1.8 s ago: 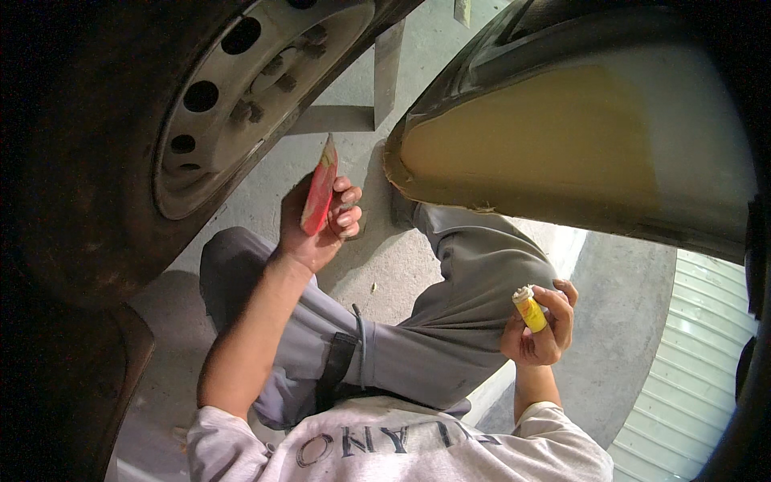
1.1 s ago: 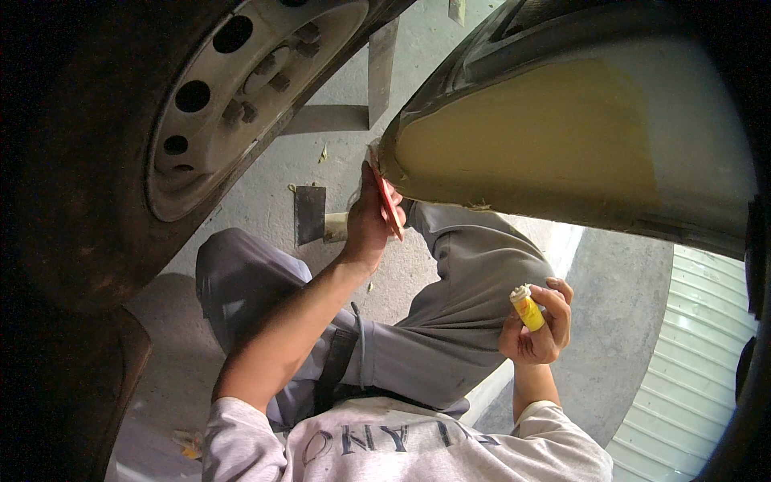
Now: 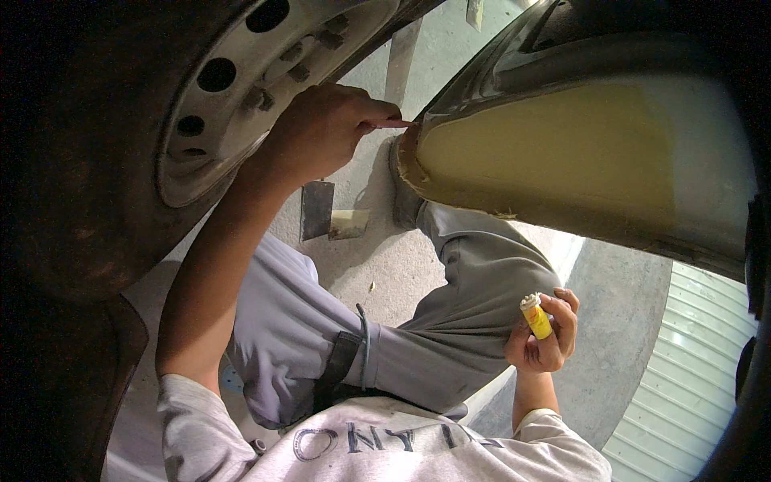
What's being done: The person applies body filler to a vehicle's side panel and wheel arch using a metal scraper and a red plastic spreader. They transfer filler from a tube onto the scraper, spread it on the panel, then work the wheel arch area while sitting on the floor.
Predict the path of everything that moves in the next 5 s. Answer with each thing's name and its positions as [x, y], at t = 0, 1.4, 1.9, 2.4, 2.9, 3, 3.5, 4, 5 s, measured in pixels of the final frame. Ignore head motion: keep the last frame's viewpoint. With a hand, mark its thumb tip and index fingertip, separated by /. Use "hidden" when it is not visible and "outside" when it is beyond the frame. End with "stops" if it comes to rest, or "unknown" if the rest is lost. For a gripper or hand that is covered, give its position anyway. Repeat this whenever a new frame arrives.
red plastic spreader: [388, 124] [383, 137] [385, 154] [403, 168] [446, 204] [461, 208] [537, 217] [619, 224] [511, 189]
left hand: [378, 121]/[397, 115] [367, 136]/[390, 130] [372, 156]/[390, 150] [394, 179]/[383, 169] [445, 198]/[440, 178] [461, 190]/[455, 161] [530, 215]/[531, 166] [609, 231]/[630, 154] [492, 231]/[481, 171]
right hand: [531, 317]/[528, 310] [532, 316]/[528, 306] [528, 316]/[529, 306] [527, 315]/[527, 308] [527, 314]/[525, 305] [526, 315]/[525, 305] [522, 314]/[522, 306] [514, 314]/[516, 309] [521, 315]/[522, 307]

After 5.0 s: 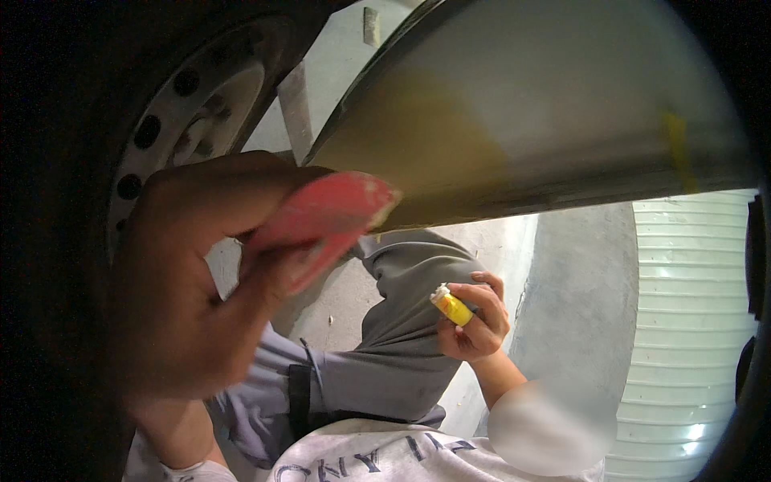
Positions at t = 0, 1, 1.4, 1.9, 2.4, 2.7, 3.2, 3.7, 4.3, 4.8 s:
red plastic spreader: [325, 223] [282, 174] [276, 165] [282, 176] [297, 150] [285, 170] [289, 201] [311, 242] [376, 231] [454, 226]
left hand: [309, 265]/[301, 216] [276, 178]/[293, 170] [269, 169]/[283, 159] [269, 177]/[286, 172] [279, 152]/[302, 151] [274, 168]/[289, 167] [285, 214]/[288, 203] [324, 229]/[308, 215] [392, 208]/[375, 175] [528, 187]/[498, 168]
right hand: [447, 312]/[443, 305] [458, 306]/[455, 297] [459, 304]/[457, 293] [461, 304]/[460, 295] [462, 303]/[461, 294] [460, 303]/[459, 293] [458, 304]/[454, 295] [455, 306]/[452, 299] stops

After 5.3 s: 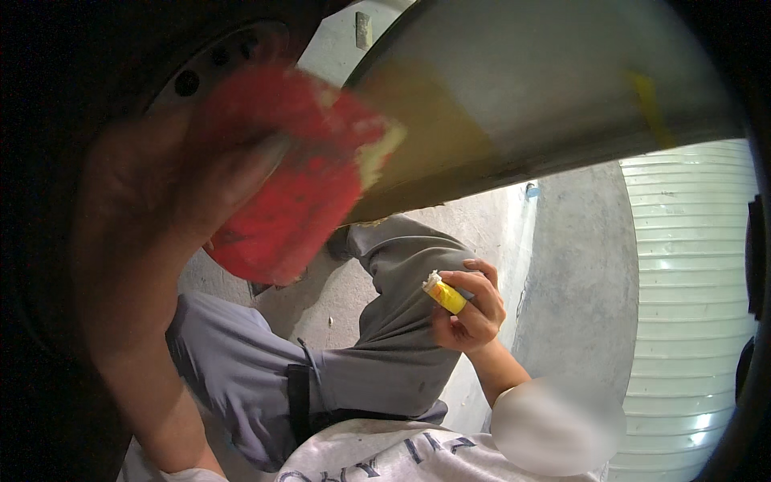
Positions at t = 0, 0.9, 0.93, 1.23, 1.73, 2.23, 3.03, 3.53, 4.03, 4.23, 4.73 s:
red plastic spreader: [295, 175] [322, 190] [324, 180] [347, 105] [375, 89] [382, 71] [327, 125] [265, 168] [250, 216] [251, 188] [277, 159]
left hand: [225, 165]/[217, 125] [279, 220]/[304, 185] [285, 224]/[314, 188] [334, 228]/[400, 200] [349, 203]/[401, 186] [337, 202]/[401, 177] [312, 211]/[339, 198] [265, 218]/[280, 200] [247, 206]/[248, 188] [256, 190]/[261, 177] [278, 162]/[286, 153]

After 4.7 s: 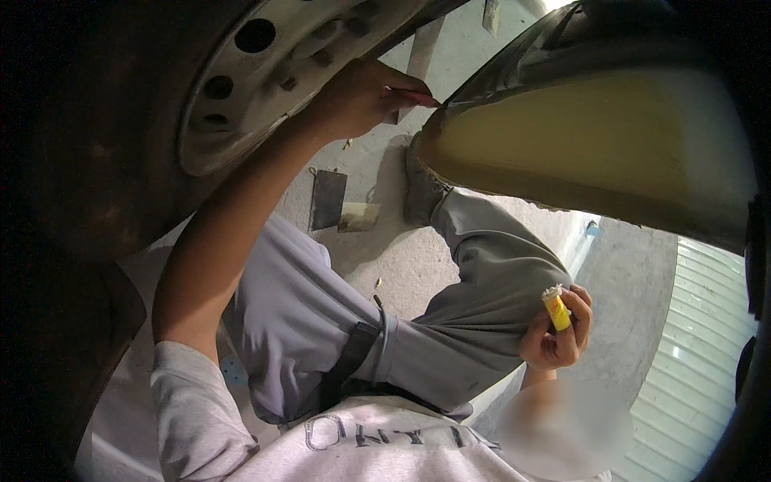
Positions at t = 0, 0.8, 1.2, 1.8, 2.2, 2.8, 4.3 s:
red plastic spreader: [416, 99] [416, 109] [411, 126] [409, 171] [440, 187] [500, 195] [654, 231]
left hand: [418, 102]/[427, 98] [414, 110]/[429, 108] [408, 134]/[419, 127] [432, 162]/[441, 148] [480, 168]/[476, 149] [546, 167]/[537, 148] [706, 193]/[676, 157]

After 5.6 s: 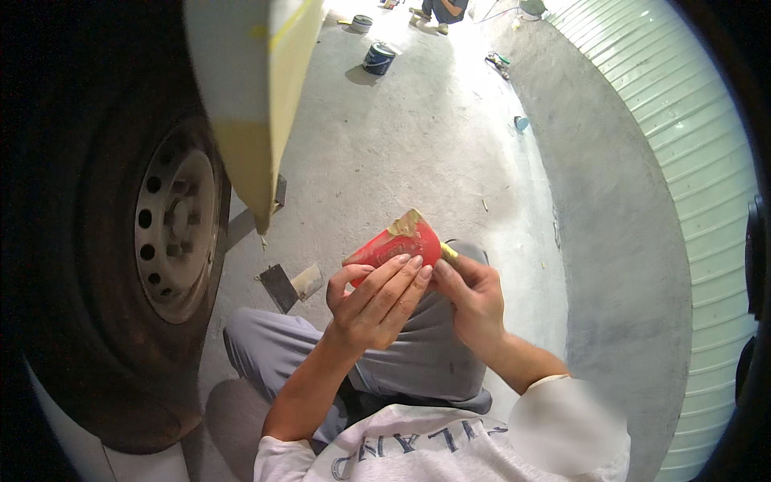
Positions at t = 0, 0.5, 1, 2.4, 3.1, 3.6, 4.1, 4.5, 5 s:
red plastic spreader: [395, 247] [404, 189] [389, 215] [396, 227] [400, 212] [398, 239] [408, 225] [421, 219] [426, 198]
black metal scraper: [278, 288] [278, 288] [286, 255] [278, 237] [373, 227] [380, 221] [391, 219] [399, 218] [416, 223]
left hand: [415, 283]/[422, 276] [383, 220]/[372, 201] [282, 256]/[266, 263] [287, 247]/[271, 243] [356, 223]/[366, 221] [365, 220]/[374, 216] [374, 215]/[383, 208] [388, 218]/[394, 212] [396, 217]/[402, 214]
right hand: [438, 264]/[421, 248] [423, 177]/[410, 176] [398, 199]/[388, 201] [399, 209]/[390, 213] [407, 199]/[394, 195] [402, 226]/[395, 215] [417, 219]/[399, 205] [424, 213]/[406, 197] [428, 206]/[412, 195]

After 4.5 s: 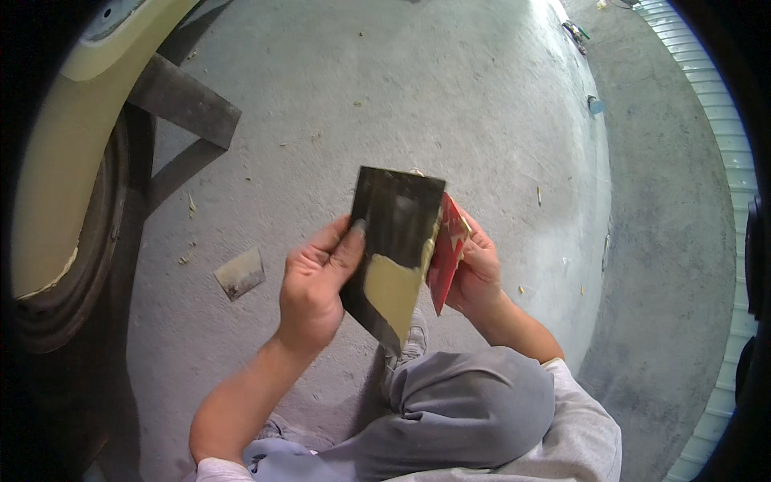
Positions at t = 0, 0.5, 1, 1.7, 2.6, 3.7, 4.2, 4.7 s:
red plastic spreader: [448, 253] [470, 199] [465, 269] hidden hidden [452, 281] [477, 210] [451, 234]
black metal scraper: [393, 253] [435, 268] [414, 247] [434, 266] [430, 276] [372, 258] [378, 251] [389, 252]
left hand: [365, 242]/[388, 224] [389, 241]/[406, 228] [384, 229]/[402, 212] [393, 253]/[412, 236] [378, 253]/[397, 234] [353, 233]/[365, 214] [364, 227]/[382, 225] [366, 229]/[387, 223]
right hand: [460, 241]/[423, 190] [472, 223]/[440, 183] [469, 240]/[433, 197] [468, 235]/[450, 186] [466, 240]/[452, 191] [451, 262]/[428, 227] [497, 213]/[482, 191] [455, 253]/[462, 226]

